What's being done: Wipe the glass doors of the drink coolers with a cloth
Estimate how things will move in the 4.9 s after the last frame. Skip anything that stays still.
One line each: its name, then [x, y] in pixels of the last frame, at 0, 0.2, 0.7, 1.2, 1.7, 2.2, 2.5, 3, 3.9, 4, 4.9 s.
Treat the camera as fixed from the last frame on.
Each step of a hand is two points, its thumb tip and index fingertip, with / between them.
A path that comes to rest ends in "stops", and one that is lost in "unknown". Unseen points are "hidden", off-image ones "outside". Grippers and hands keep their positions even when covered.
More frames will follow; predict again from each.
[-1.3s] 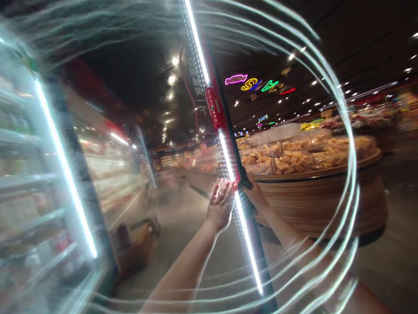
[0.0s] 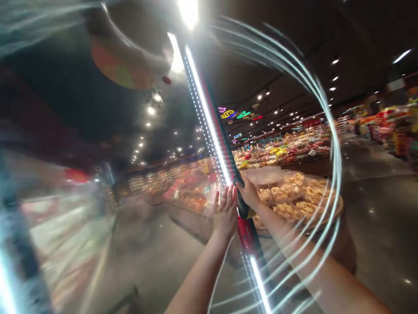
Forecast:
yellow cloth with black edging: [244, 201] [244, 193] [281, 196] [416, 135] hidden hidden hidden hidden hidden hidden hidden
red-framed glass cooler door: [111, 235] [80, 260] [55, 301] hidden hidden hidden hidden hidden hidden hidden hidden
left hand: [235, 206]/[238, 190] [239, 194]/[242, 176] [271, 178]/[275, 156] outside unknown
right hand: [237, 181]/[234, 177] [240, 183]/[237, 178] [280, 189]/[269, 178] [386, 95]/[348, 79] unknown

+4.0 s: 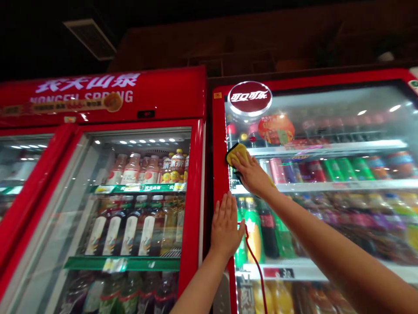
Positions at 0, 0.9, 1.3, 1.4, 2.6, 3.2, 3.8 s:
yellow cloth with black edging: [238, 158] [255, 144] [296, 144] [311, 143] [416, 129] outside outside
left hand: [240, 219]/[235, 197] [260, 194]/[253, 175] [293, 182]/[288, 163] [305, 180]/[300, 163] outside outside outside
right hand: [242, 176]/[230, 161] [252, 162]/[249, 146] [293, 161]/[288, 146] [308, 162]/[302, 146] outside/[407, 134] outside outside

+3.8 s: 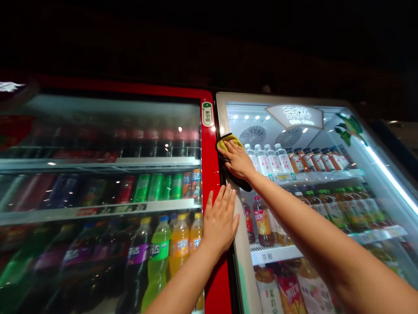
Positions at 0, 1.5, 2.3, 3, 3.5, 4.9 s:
yellow cloth with black edging: [229, 147] [274, 145] [301, 151] [303, 154] [310, 144] [357, 150]
left hand: [240, 214]/[236, 191] [280, 188]/[274, 170] [291, 186]/[283, 168] [289, 185]/[285, 166] [325, 187]/[321, 169] [340, 183]/[342, 164]
right hand: [228, 163]/[219, 149] [276, 163]/[266, 149] [292, 164]/[292, 149] [306, 168]/[296, 156] [313, 157]/[301, 146] [356, 158]/[347, 149]

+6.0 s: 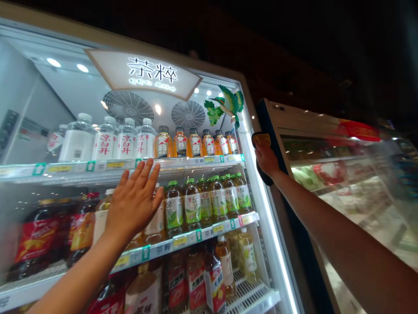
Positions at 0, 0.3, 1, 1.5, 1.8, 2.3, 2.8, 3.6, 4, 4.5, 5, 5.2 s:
yellow cloth with black edging: [262, 145] [261, 152] [257, 149] [238, 152] [209, 142] [204, 144] [202, 143] [149, 171] [127, 152] [127, 147] [124, 143] [59, 160]
left hand: [161, 188]/[159, 162] [162, 188]/[159, 162] [161, 189]/[159, 164] [161, 190]/[159, 164] [162, 191]/[159, 166] [162, 192]/[159, 166] [163, 194]/[159, 169] [61, 240]/[50, 206] [56, 254]/[43, 219] [56, 256]/[40, 222] outside outside
right hand: [255, 151]/[252, 141] [256, 159]/[253, 148] [247, 156]/[243, 145] [231, 164]/[226, 153] [202, 155]/[200, 142] [198, 158]/[197, 142] [193, 159]/[191, 145] [150, 191]/[140, 175] [117, 175]/[116, 157] [112, 166]/[116, 149] [104, 161]/[115, 145] [48, 187]/[49, 166]

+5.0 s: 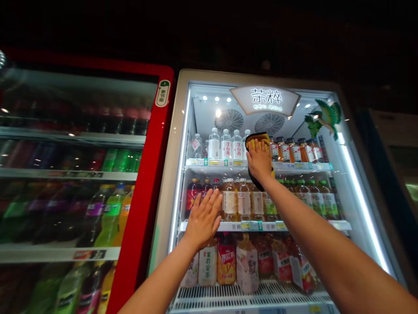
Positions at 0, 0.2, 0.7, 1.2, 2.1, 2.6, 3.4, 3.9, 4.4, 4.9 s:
yellow cloth with black edging: [257, 144] [230, 152] [230, 146] [224, 144] [177, 152] [173, 163] [185, 161] [188, 170] [211, 171] [220, 169]
left hand: [222, 216]/[223, 195] [213, 218]/[214, 198] [213, 220]/[214, 200] [213, 222]/[214, 202] [213, 227]/[213, 205] [190, 247]/[190, 226] [188, 249]/[189, 227] [188, 248]/[189, 225] [198, 242]/[199, 221] [220, 234]/[221, 211]
right hand: [247, 155]/[247, 145] [227, 166]/[223, 155] [226, 160]/[221, 148] [219, 159]/[214, 146] [178, 163]/[168, 159] [175, 174]/[164, 170] [186, 176]/[176, 166] [190, 183]/[182, 171] [211, 185]/[203, 173] [220, 182]/[212, 169]

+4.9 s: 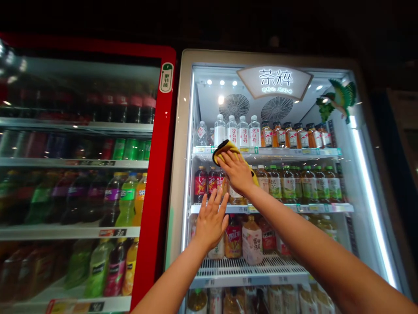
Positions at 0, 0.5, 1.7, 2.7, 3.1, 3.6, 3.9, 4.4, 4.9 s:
yellow cloth with black edging: [227, 154] [244, 152] [281, 139] [307, 146] [320, 153] [331, 153] [367, 151] [377, 149] [381, 151]
left hand: [229, 214]/[229, 194] [238, 212]/[238, 191] [263, 200]/[266, 180] [285, 198]/[292, 179] [296, 192]/[302, 173] [318, 187]/[327, 168] [322, 184]/[332, 166] unknown
right hand: [227, 167]/[219, 155] [244, 165]/[236, 154] [278, 153]/[271, 142] [304, 161]/[296, 148] [319, 167]/[311, 153] [328, 164]/[322, 150] [353, 154]/[349, 144] [365, 153]/[364, 142] [372, 153]/[370, 144]

